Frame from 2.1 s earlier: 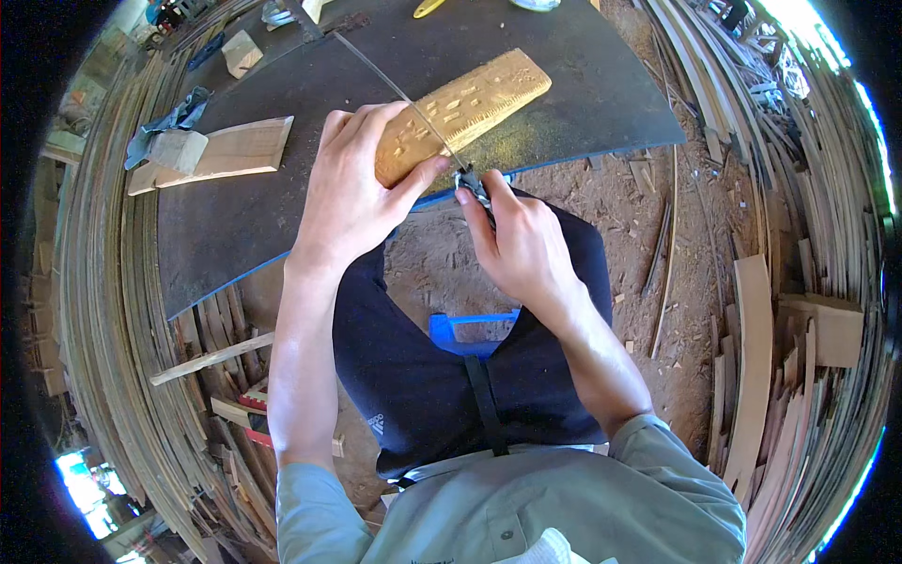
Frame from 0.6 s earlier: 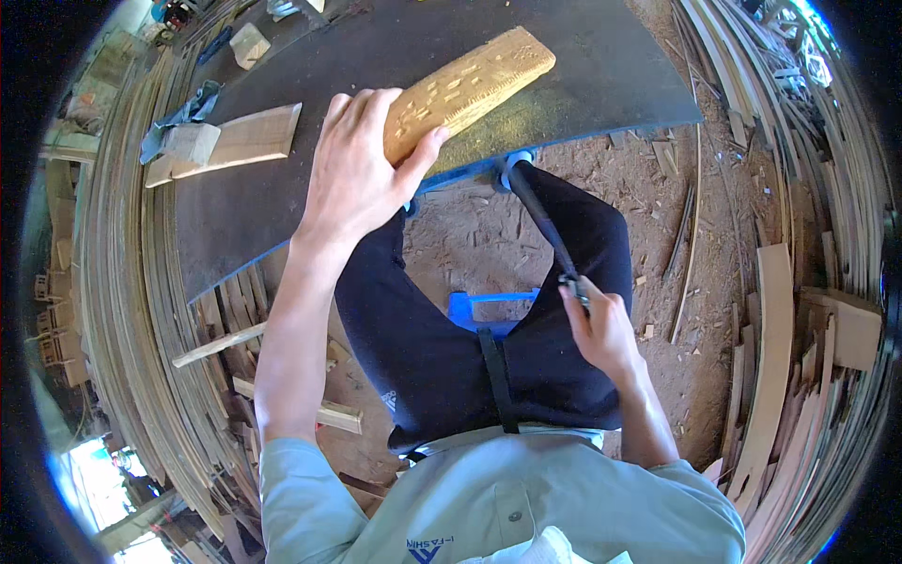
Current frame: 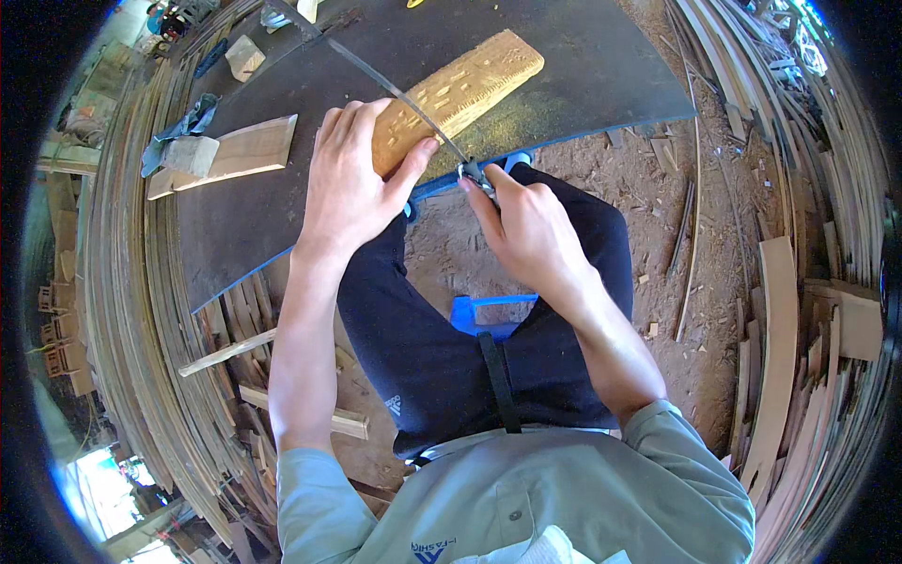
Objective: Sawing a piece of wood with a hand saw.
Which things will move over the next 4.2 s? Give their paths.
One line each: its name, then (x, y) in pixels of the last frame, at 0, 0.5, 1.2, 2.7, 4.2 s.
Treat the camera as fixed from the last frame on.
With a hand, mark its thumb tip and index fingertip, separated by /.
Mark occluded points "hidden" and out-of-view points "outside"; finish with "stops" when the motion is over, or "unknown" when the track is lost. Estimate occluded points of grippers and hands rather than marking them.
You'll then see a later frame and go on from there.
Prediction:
hand saw with black handle: (434, 128) (462, 172) (530, 170) (453, 176) (518, 259)
left hand: (427, 144)/(391, 110) (424, 147)/(388, 109) (452, 126)/(413, 82) (415, 142)/(377, 103) (421, 140)/(381, 98)
right hand: (463, 188)/(494, 200) (486, 226)/(507, 233) (534, 252)/(550, 267) (461, 246)/(479, 242) (523, 317)/(529, 317)

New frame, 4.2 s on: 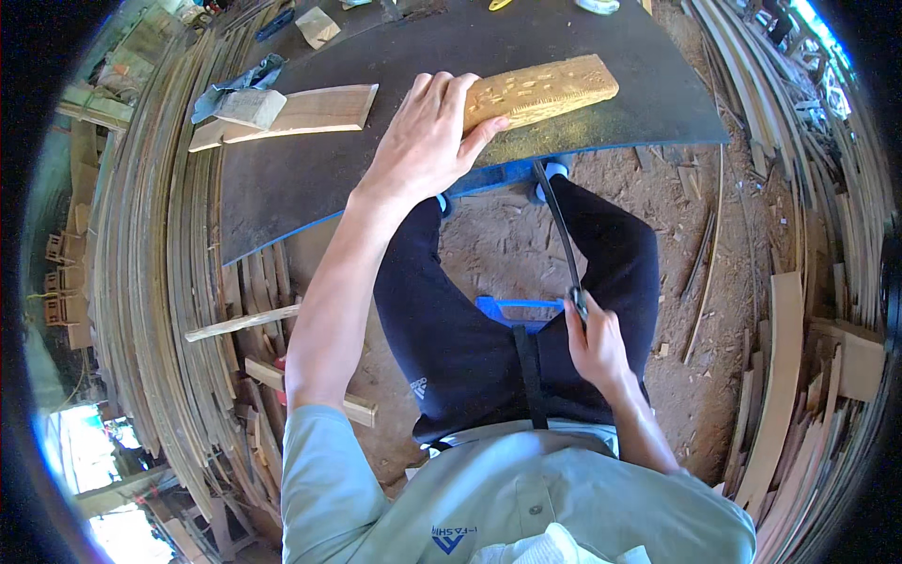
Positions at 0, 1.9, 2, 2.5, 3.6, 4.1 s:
hand saw with black handle: (567, 250) (483, 103) (485, 105) (567, 253) (483, 97) (484, 97)
right hand: (566, 304)/(570, 305) (507, 176)/(526, 183) (507, 174)/(526, 182) (567, 307)/(575, 308) (501, 165)/(523, 180) (502, 165)/(523, 181)

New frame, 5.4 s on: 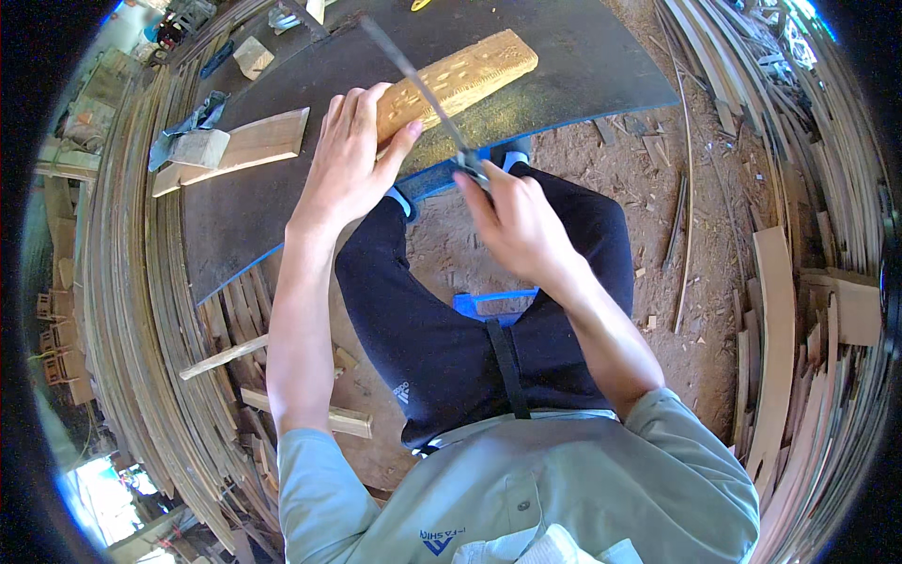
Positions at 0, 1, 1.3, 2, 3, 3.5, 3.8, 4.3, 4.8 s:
hand saw with black handle: (441, 116) (405, 103) (405, 102) (534, 214) (401, 103) (505, 229) (521, 187) (554, 179) (576, 165)
left hand: (416, 129)/(386, 89) (408, 130)/(383, 89) (405, 131)/(383, 90) (410, 126)/(383, 87) (403, 129)/(383, 90) (408, 122)/(383, 84) (419, 122)/(387, 85) (428, 115)/(405, 83) (407, 110)/(406, 101)
right hand: (463, 188)/(480, 197) (434, 161)/(465, 179) (431, 169)/(454, 184) (538, 278)/(543, 283) (429, 167)/(454, 185) (516, 284)/(527, 290) (523, 259)/(542, 268) (549, 248)/(557, 251) (563, 239)/(569, 252)

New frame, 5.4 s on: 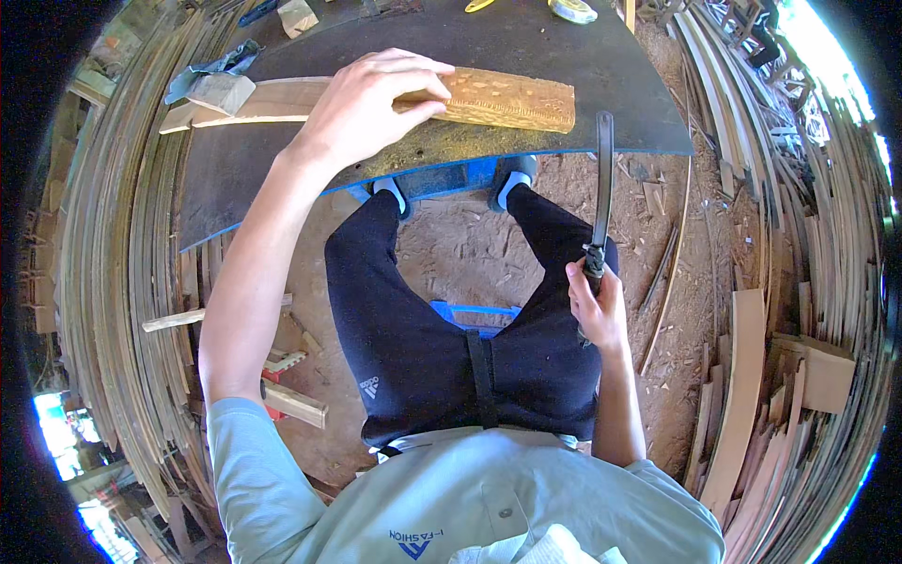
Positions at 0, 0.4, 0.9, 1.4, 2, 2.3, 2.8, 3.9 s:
hand saw with black handle: (602, 209) (592, 209) (590, 208) (588, 208) (583, 207) (584, 208) (567, 198) (427, 96)
left hand: (432, 103)/(435, 92) (428, 97)/(433, 87) (448, 109)/(446, 86) (471, 94)/(458, 85) (465, 104)/(467, 93) (471, 94)/(465, 86) (426, 127)/(423, 67) (423, 131)/(409, 90)
right hand: (569, 266)/(571, 282) (560, 267)/(564, 282) (556, 269)/(563, 284) (554, 270)/(560, 284) (550, 271)/(557, 284) (550, 272)/(557, 285) (548, 269)/(554, 271) (448, 167)/(472, 170)

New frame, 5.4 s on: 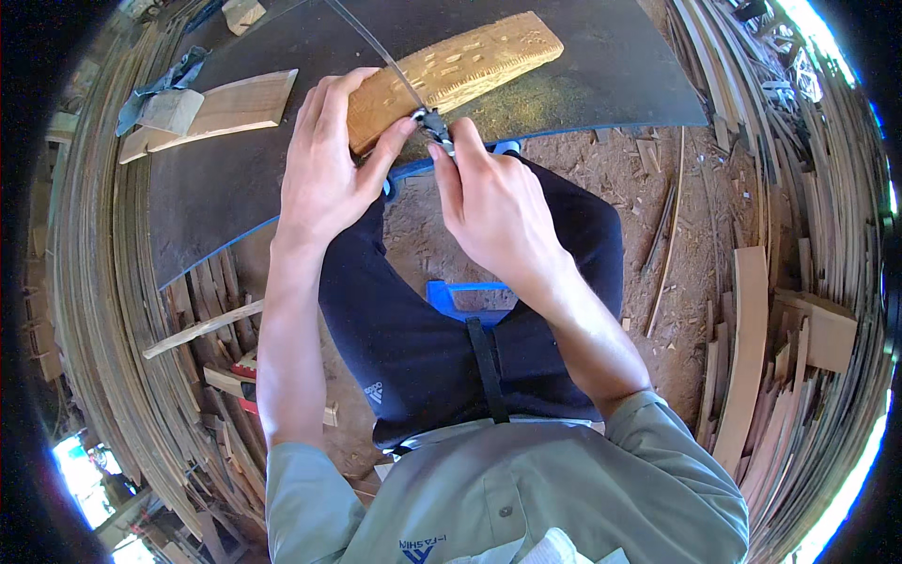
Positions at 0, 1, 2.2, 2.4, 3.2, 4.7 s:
hand saw with black handle: (400, 78) (390, 97) (391, 95) (390, 94) (466, 125) (388, 85)
left hand: (406, 121)/(374, 72) (388, 128)/(367, 79) (398, 121)/(368, 77) (394, 123)/(363, 77) (409, 121)/(373, 70) (401, 127)/(370, 77)
right hand: (436, 154)/(460, 154) (430, 171)/(452, 167) (432, 169)/(455, 168) (430, 169)/(452, 167) (489, 221)/(503, 217) (426, 161)/(452, 164)

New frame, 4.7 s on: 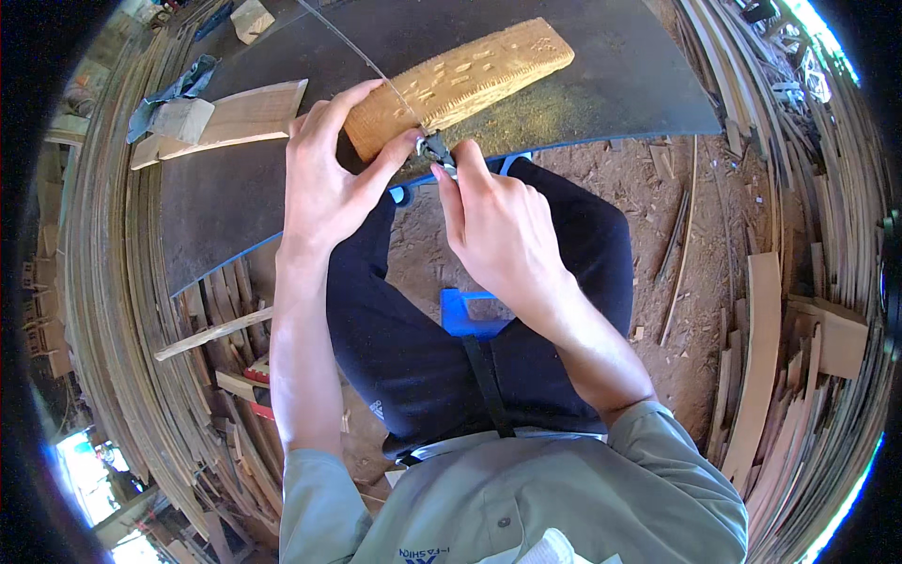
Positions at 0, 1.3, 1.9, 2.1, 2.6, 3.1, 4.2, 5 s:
hand saw with black handle: (399, 97) (418, 104) (423, 130) (474, 144) (547, 180) (538, 176) (545, 85) (585, 83)
yellowish notched wood block: (457, 83) (455, 86) (452, 89) (473, 85) (459, 67) (454, 85) (469, 75) (433, 71)
left hand: (413, 140)/(381, 89) (418, 148)/(375, 93) (405, 148)/(365, 101) (433, 141)/(389, 97) (445, 117)/(392, 90) (452, 120)/(428, 89) (419, 128)/(412, 127) (377, 92)/(367, 82)
right hand: (439, 176)/(466, 178) (449, 185)/(476, 190) (457, 205)/(475, 198) (503, 226)/(518, 217) (570, 267)/(584, 255) (557, 264)/(569, 260) (557, 177)/(570, 182) (593, 176)/(599, 181)

